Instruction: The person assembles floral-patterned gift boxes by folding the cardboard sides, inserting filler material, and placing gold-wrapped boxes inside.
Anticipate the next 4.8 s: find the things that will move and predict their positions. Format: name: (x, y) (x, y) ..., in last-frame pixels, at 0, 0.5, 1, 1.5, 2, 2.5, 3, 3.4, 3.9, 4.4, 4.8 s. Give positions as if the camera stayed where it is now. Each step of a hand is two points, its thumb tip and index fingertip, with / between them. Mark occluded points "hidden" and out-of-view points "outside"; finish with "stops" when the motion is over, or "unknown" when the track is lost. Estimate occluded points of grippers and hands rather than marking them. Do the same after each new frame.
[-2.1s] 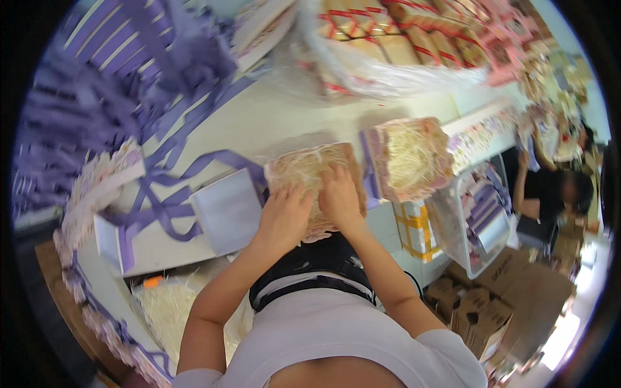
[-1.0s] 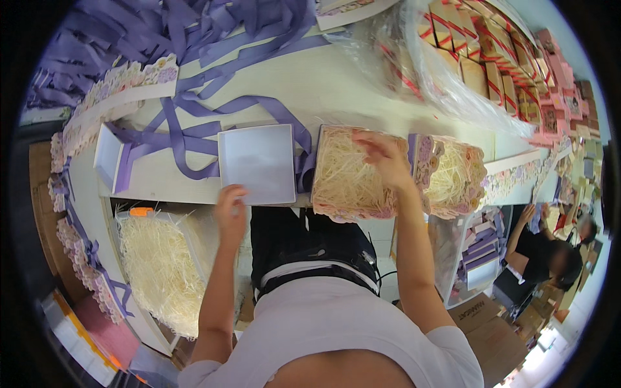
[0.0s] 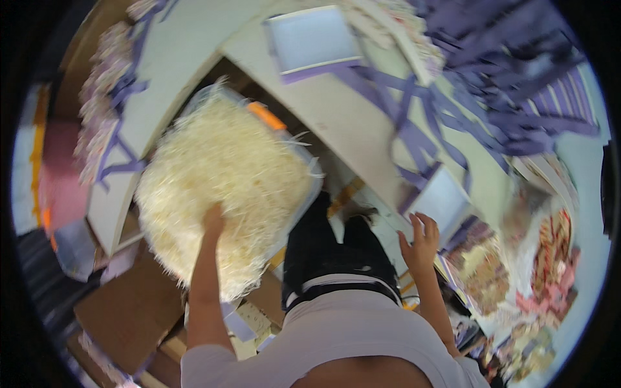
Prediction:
floral gift box with shredded filler: (471, 257) (471, 257) (471, 257) (471, 257) (475, 264) (491, 274) (495, 279) stops
floral gift box with shredded filler: (488, 286) (488, 286) (488, 286) (488, 286) (490, 292) (497, 293) (498, 298) stops
gold box with red ribbon: hidden hidden hidden hidden hidden hidden (551, 231) (556, 261) (501, 300) (514, 298) (507, 306)
left hand: (223, 217)/(219, 202) (164, 220)/(162, 206) (224, 233)/(206, 213) (277, 143)/(284, 116) (448, 258)/(442, 237) (462, 272)/(461, 260) (441, 246)/(437, 234) (476, 249)/(475, 238) (501, 302)/(506, 285) (516, 296)/(527, 277) (517, 296)/(521, 282)
right hand: (403, 234)/(410, 219) (411, 218)/(413, 207) (408, 224)/(410, 215) (440, 275)/(454, 269) (465, 299)/(475, 298) (477, 306)/(486, 301) (540, 235)/(552, 228) (558, 278)/(560, 274) (511, 312)/(509, 307) (503, 307)/(509, 301) (509, 304)/(521, 293)

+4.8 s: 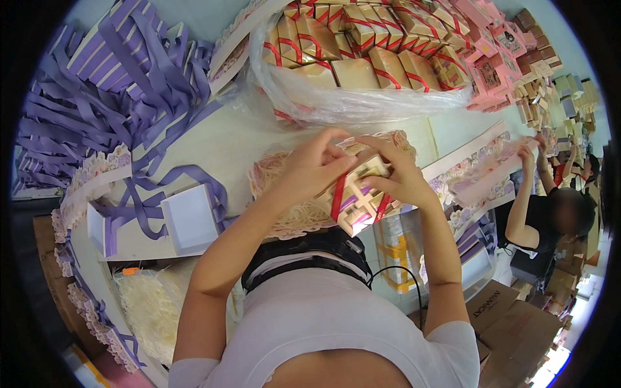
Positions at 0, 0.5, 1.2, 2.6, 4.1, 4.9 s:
floral gift box with shredded filler: (286, 197) (286, 197) (295, 191) (288, 210) (309, 188) (305, 194)
floral gift box with shredded filler: (393, 155) (393, 155) (393, 155) (393, 155) (389, 175) (373, 197)
gold box with red ribbon: (359, 191) (365, 159) (363, 154) hidden (376, 156) hidden
gold box with red ribbon: hidden hidden hidden (290, 158) (292, 167) (288, 173)
left hand: (349, 164)/(342, 137) (260, 192)/(264, 181) (253, 195)/(257, 187) (269, 183)/(264, 155) (287, 216)/(281, 186) (182, 224)/(167, 217)
right hand: (367, 181)/(362, 144) (385, 164)/(380, 146) (381, 157)/(382, 142) (340, 142)/(329, 109) (373, 190)/(378, 175) (234, 204)/(229, 189)

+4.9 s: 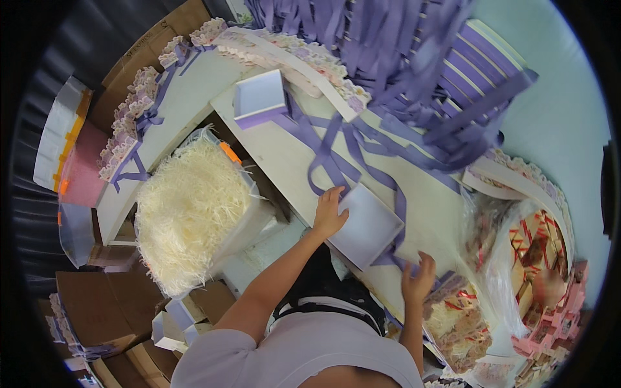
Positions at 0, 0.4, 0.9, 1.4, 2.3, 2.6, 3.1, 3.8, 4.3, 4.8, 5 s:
floral cardboard strip: (296, 66) (296, 66) (283, 63) (358, 166) (355, 283) (363, 292) (382, 193) (388, 205) (419, 281) (460, 227) (437, 228)
left hand: (347, 214)/(345, 194) (313, 218)/(319, 202) (246, 188)/(253, 178) (260, 112)/(268, 108) (335, 192)/(350, 197) (342, 196)/(355, 197) (337, 169)/(339, 155) (355, 204)/(378, 200) (390, 145)/(409, 153) (354, 149)/(368, 149) (369, 172)/(384, 172)
right hand: (412, 265)/(423, 256) (356, 164)/(358, 163) (342, 103)/(338, 101) (391, 209)/(402, 198) (449, 273)/(443, 268) (450, 271)/(445, 260) (468, 275)/(469, 267) (463, 229)/(459, 210) (410, 235)/(393, 223) (453, 240)/(459, 233) (466, 222)/(464, 214)

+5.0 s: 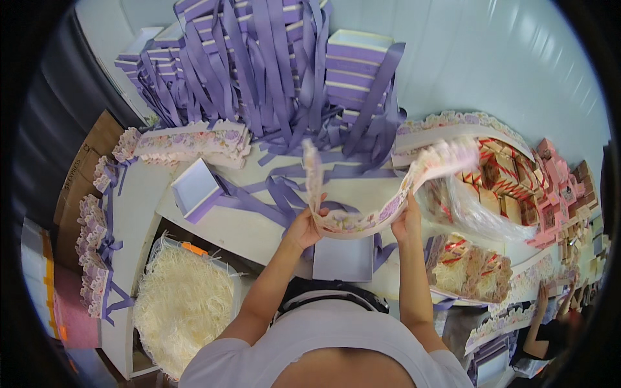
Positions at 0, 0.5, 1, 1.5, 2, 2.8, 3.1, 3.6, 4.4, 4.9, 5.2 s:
shallow purple box with ribbons: (343, 255) (343, 255) (343, 255) (343, 255) (343, 255) (307, 261) (304, 261) (310, 271) (329, 236) (338, 245) (339, 248)
floral cardboard strip: (388, 213) (360, 287) (373, 269) (370, 266) (365, 228) (380, 190) (379, 162) (352, 224) (379, 264) (368, 272) (369, 277)
left hand: (313, 204)/(325, 198) (309, 238)/(316, 242) (327, 257)/(327, 226) (315, 246)/(319, 219) (321, 205)/(325, 209) (328, 253)/(326, 225) (323, 246)/(324, 236) (325, 258)/(327, 247) (322, 255)/(318, 223) (313, 273)/(311, 247) (309, 269)/(306, 246)
right hand: (411, 194)/(407, 190) (381, 243)/(373, 241) (379, 246)/(384, 228) (381, 256)/(379, 230) (385, 213)/(384, 210) (411, 195)/(405, 198) (409, 169)/(402, 177) (400, 206)/(397, 208) (382, 274)/(385, 253) (370, 279)/(373, 253) (366, 282)/(370, 260)

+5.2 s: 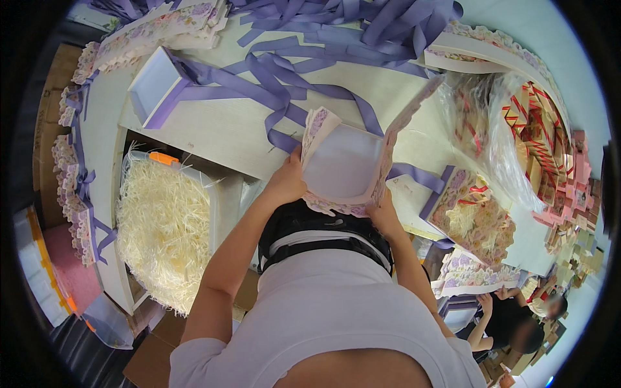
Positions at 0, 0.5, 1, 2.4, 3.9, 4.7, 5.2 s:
shallow purple box with ribbons: (343, 165) (342, 162) (342, 163) (346, 171) (342, 170) (354, 155) (355, 156)
floral cardboard strip: (374, 199) (382, 191) (382, 196) (383, 204) (379, 200) (395, 176) (396, 175)
left hand: (299, 179)/(297, 147) (302, 191)/(296, 153) (303, 181)/(305, 151) (324, 139)/(349, 125) (309, 159)/(310, 136) (312, 160)/(311, 124) (314, 162)/(316, 129)
right hand: (368, 204)/(376, 176) (401, 126)/(397, 100) (400, 145)/(385, 126) (409, 152)/(396, 140) (389, 169)/(393, 148) (336, 153)/(338, 133) (331, 133)/(329, 127)

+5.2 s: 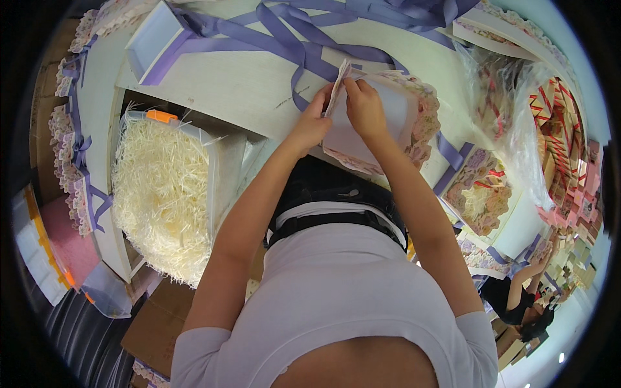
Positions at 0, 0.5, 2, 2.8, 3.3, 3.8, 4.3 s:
left hand: (329, 121)/(334, 86) (335, 129)/(340, 88) (360, 101)/(362, 92) (343, 107)/(352, 78) (310, 118)/(308, 89) (290, 135)/(286, 110) (287, 140)/(283, 119)
right hand: (350, 92)/(348, 85) (348, 91)/(351, 74) (389, 146)/(388, 143) (362, 174)/(362, 164) (367, 121)/(367, 114) stops

